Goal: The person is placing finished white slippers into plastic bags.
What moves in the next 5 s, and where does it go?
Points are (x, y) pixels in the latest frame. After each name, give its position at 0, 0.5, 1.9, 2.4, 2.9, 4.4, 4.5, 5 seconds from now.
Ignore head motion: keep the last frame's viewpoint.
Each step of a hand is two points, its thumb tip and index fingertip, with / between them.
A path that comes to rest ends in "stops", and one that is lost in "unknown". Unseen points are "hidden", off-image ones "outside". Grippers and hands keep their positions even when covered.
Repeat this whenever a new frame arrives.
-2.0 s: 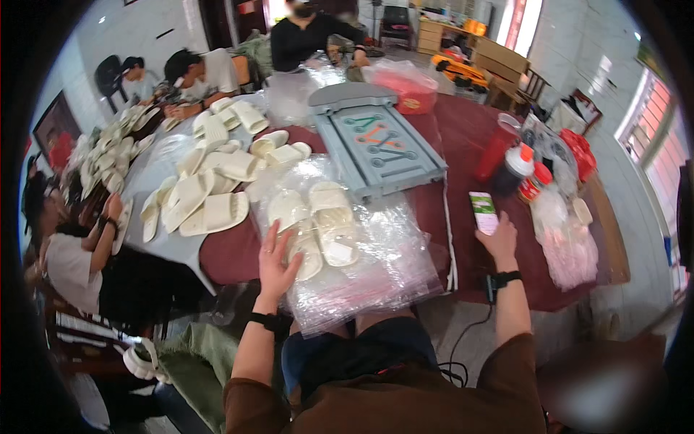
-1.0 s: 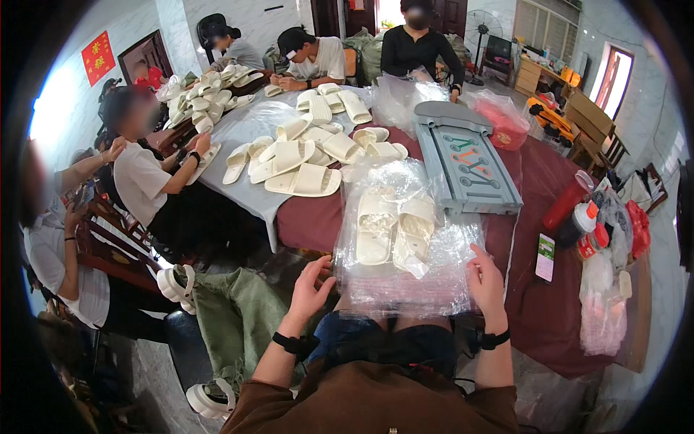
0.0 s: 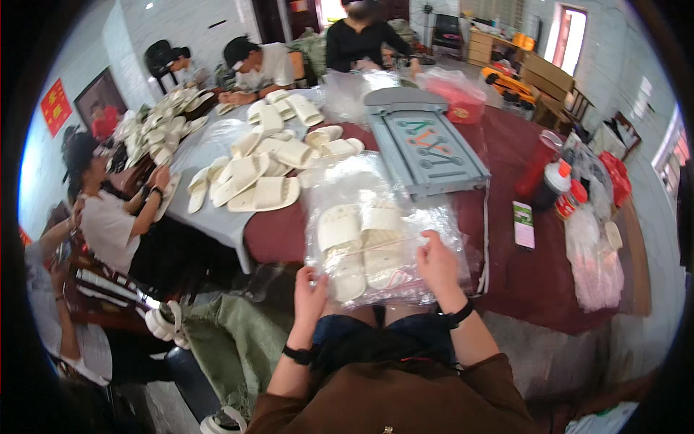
pair of white slippers in a clear bag: (363, 250) (342, 272) (204, 329) hidden hidden hidden hidden hidden
white slipper: hidden hidden hidden hidden hidden (232, 190) (237, 188) (222, 173)
left hand: (324, 275)/(314, 269) (319, 300)/(327, 294) (211, 345)/(201, 339) (265, 361)/(254, 358) (257, 335)/(245, 328) (247, 257)/(234, 246) (233, 215)/(212, 209) (214, 187)/(216, 188)
right hand: (420, 250)/(425, 234) (387, 272)/(399, 252) (403, 248)/(410, 228) (393, 240)/(398, 215) (391, 268)/(395, 242) stops

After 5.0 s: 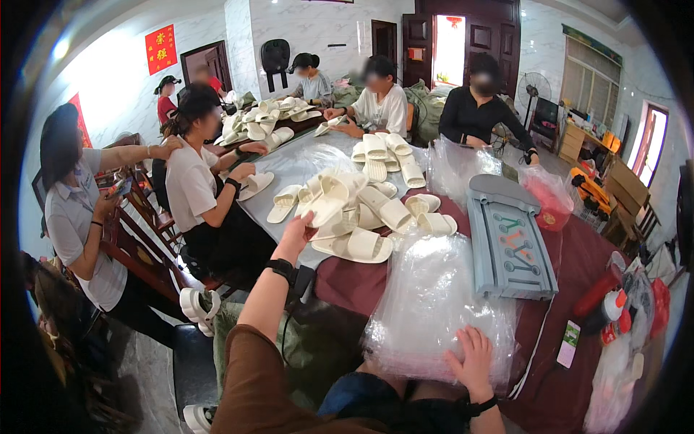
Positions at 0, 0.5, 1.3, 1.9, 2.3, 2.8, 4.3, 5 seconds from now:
white slipper: (324, 202) (423, 237) (480, 324) (472, 322) (465, 309) (459, 297) (514, 349) (474, 353)
white slipper: (349, 190) (398, 195) (449, 293) (428, 308) (419, 307) (419, 306) (470, 380) (440, 382)
clear plastic bag: (439, 298) (439, 298) (439, 298) (439, 298) (439, 298) (439, 298) (421, 312) (445, 293)
left hand: (310, 211)/(312, 212) (388, 276)/(390, 261) (436, 332)/(436, 300) (435, 370)/(432, 327) (426, 370)/(427, 334) (418, 373)/(423, 337) (418, 377)/(423, 353) (444, 325)/(456, 314)
right hand: (448, 354)/(462, 334) (452, 339)/(465, 308) (480, 342)/(491, 324) (475, 339)/(492, 313) (476, 326)/(493, 304) (433, 300)/(444, 303) (491, 387)/(498, 364) (464, 381)/(467, 363)

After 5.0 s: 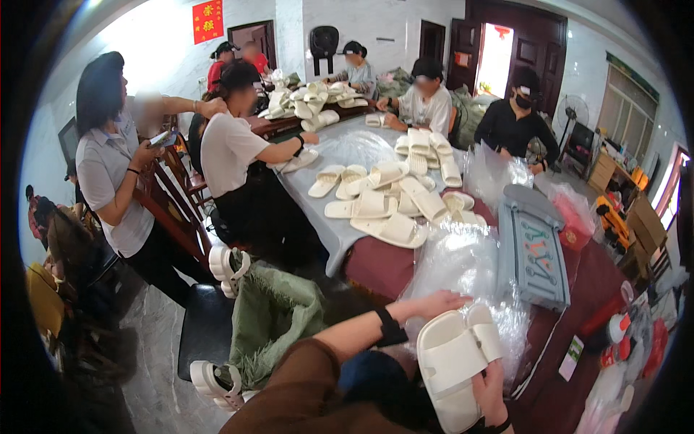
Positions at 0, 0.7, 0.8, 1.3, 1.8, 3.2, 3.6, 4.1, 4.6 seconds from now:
white slipper: (485, 339) (503, 322) (502, 315) (491, 292) (474, 291) (466, 309) (461, 309) (455, 323) (470, 308)
white slipper: (449, 366) (464, 365) (466, 359) (450, 300) (436, 285) (425, 298) (420, 298) (417, 314) (428, 310)
clear plastic bag: (461, 282) (464, 295) (468, 292) (467, 295) (450, 295) (446, 306) (441, 303) (435, 315) (441, 309)
left hand: (457, 313)/(469, 304) (468, 329)/(489, 312) (469, 333)/(491, 317) (469, 355)/(493, 345) (410, 338)/(433, 307) (390, 343)/(383, 338) (389, 327)/(386, 329) (405, 336)/(410, 345) (414, 358)/(423, 347)
right hand: (473, 366)/(476, 349) (480, 343)/(487, 343) (483, 336)/(489, 338) (465, 306)/(473, 300) (444, 332)/(462, 306) (483, 355)/(489, 354) (470, 339)/(480, 336) (459, 354)/(480, 341) (456, 357)/(458, 355)

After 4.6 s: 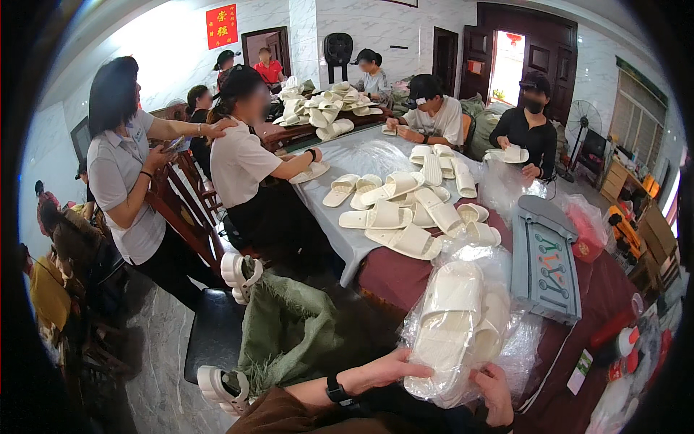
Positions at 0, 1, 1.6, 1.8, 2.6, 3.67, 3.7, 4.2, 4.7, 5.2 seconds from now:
white slipper: (488, 325) (267, 250) hidden hidden hidden hidden hidden hidden hidden hidden
white slipper: (447, 325) (253, 229) hidden hidden hidden hidden hidden hidden hidden hidden
clear plastic bag: (460, 325) (257, 241) hidden hidden hidden hidden hidden hidden hidden hidden
white textured slipper: (404, 241) (404, 241) (404, 241) (404, 241) (404, 241) (413, 245) (409, 241) (430, 199) (499, 274) (507, 350)
white textured slipper: hidden hidden (448, 216) (448, 216) (448, 216) (448, 216) (448, 216) (453, 205) (464, 295) (470, 323)
left hand: (430, 372)/(439, 361) (245, 288)/(234, 261) (300, 352)/(303, 348) (313, 349)/(308, 342) (312, 310)/(319, 316) (403, 254)/(389, 233) (399, 246)/(383, 227) (417, 191)/(418, 197) (504, 242)/(511, 254) (459, 341)/(467, 313)
right hand: (470, 373)/(472, 371) (503, 344)/(511, 337) (502, 353)/(509, 348) (497, 354)/(504, 348) (493, 352)/(500, 345) (494, 353)/(500, 347) (493, 352)/(500, 346) (492, 355)/(499, 348) (509, 347)/(514, 337) (498, 364)/(518, 342)

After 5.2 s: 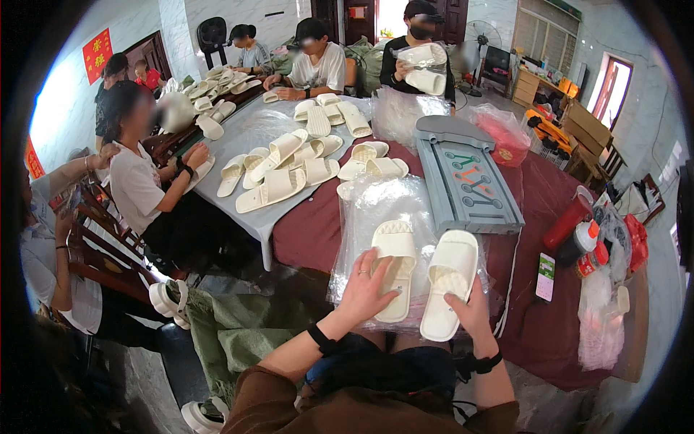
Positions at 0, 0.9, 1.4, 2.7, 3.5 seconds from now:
white textured slipper: (450, 282) (424, 248) (471, 259) (504, 304) (450, 311)
white textured slipper: (393, 268) (383, 261) (457, 273) (476, 313) (410, 330)
left hand: (396, 287)/(391, 256) (398, 287)/(378, 253) (395, 286)/(386, 261) (396, 301)/(398, 268) (400, 276)/(411, 261)
right hand: (448, 296)/(462, 268) (406, 256)/(418, 255) (474, 268)/(469, 260) (495, 315)/(493, 308) (435, 318)/(439, 314)

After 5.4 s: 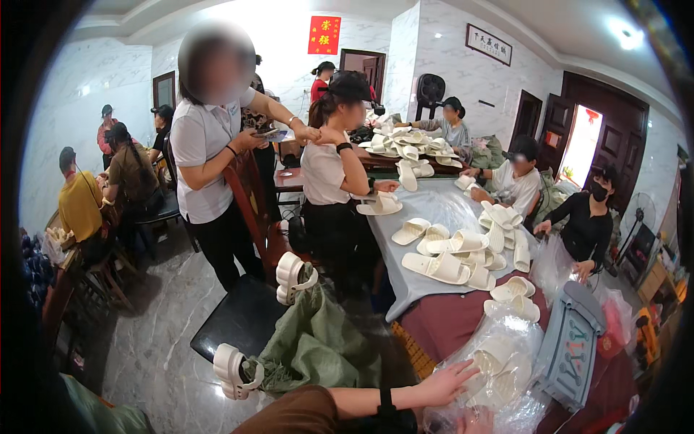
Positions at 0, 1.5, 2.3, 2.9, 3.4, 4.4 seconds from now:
white textured slipper: (512, 382) (529, 370) (529, 370) (511, 382) (520, 375) (545, 370)
white textured slipper: (485, 367) (505, 352) (505, 352) (485, 365) (497, 360) (509, 360)
clear plastic bag: (490, 374) (487, 369) (490, 375) (480, 376) (487, 374) (507, 372)
left hand: (463, 389)/(479, 367) (439, 363)/(444, 348) (429, 387)/(438, 386) (436, 376)/(433, 365) (461, 375)/(460, 367) (464, 390)/(474, 378)
right hand: (459, 425)/(468, 409) (528, 409)/(537, 402) (500, 433)/(502, 426) (474, 413)/(489, 403) (476, 412)/(492, 403) (503, 406)/(543, 398)

